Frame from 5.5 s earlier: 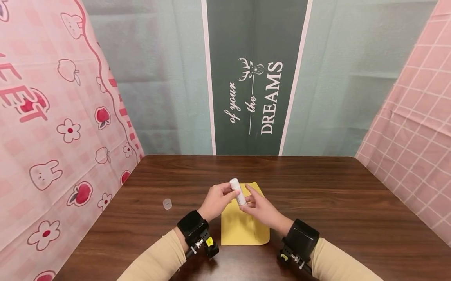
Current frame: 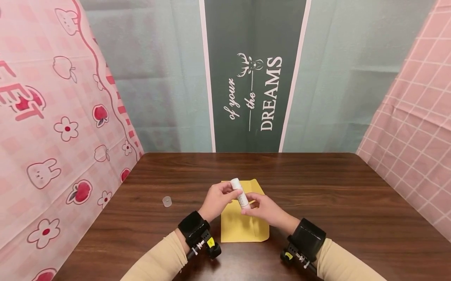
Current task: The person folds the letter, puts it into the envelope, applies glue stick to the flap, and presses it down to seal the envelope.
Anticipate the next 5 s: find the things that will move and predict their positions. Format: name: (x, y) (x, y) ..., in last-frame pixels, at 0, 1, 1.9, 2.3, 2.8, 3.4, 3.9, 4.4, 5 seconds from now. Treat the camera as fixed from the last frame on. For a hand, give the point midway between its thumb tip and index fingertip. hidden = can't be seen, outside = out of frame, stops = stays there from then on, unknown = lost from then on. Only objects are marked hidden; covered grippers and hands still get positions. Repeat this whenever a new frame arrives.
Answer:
left hand: (245, 192) (246, 193) (242, 212) stops
right hand: (246, 207) (247, 206) (247, 190) (247, 199) (246, 199) (246, 196) (246, 186) (246, 191) (245, 193)

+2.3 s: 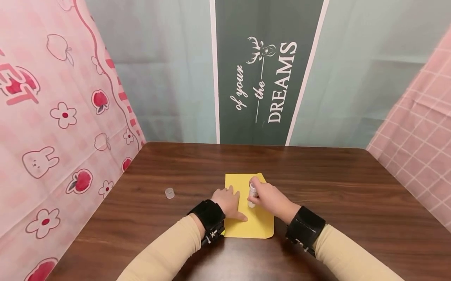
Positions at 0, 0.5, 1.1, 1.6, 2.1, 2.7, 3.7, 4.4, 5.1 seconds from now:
white glue stick: (252, 194) (251, 194) (251, 192) (251, 183) (250, 186) (250, 189) (250, 186) (250, 195) (257, 196)
right hand: (254, 195) (253, 195) (253, 192) (253, 182) (253, 187) (252, 189) (252, 185) (252, 194) (261, 194)

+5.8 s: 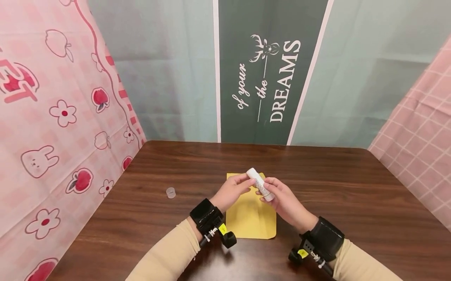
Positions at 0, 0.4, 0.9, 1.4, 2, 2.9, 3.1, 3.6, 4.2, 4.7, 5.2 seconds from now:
white glue stick: (260, 184) (256, 183) (247, 182) (219, 176) (188, 169) (177, 178) stops
left hand: (262, 179) (260, 179) (252, 178) (223, 173) (191, 166) (178, 175) (179, 175) (178, 174) (230, 194) (248, 205) (249, 206)
right hand: (267, 185) (264, 196) (266, 200) (268, 202) (272, 202) (273, 205) (274, 205) (276, 205) (288, 195) (282, 204) (271, 207)

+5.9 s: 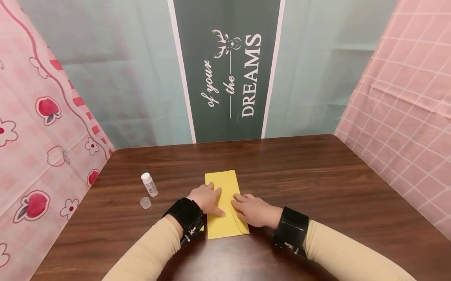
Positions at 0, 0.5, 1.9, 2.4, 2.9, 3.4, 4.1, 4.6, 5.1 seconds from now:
white glue stick: (149, 185) (149, 185) (149, 185) (149, 185) (149, 185) (149, 185) (149, 185) (149, 186) (164, 180)
left hand: (227, 204) (227, 203) (234, 204) (234, 203) (234, 203) (234, 203) (187, 170) (150, 175) (168, 178)
right hand: (238, 210) (233, 196) (241, 204) (248, 215) (242, 194) (251, 216) stops

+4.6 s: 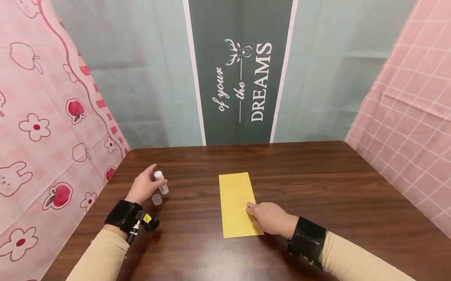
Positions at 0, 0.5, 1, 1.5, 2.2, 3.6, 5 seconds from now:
white glue stick: (161, 183) (175, 177) (230, 189) (235, 190) (240, 192) stops
left hand: (162, 173) (179, 177) (233, 187) (240, 187) (245, 189) (245, 193) (247, 193)
right hand: (255, 218) (255, 218) (241, 200) (244, 203) (246, 204) (246, 207) (247, 209)

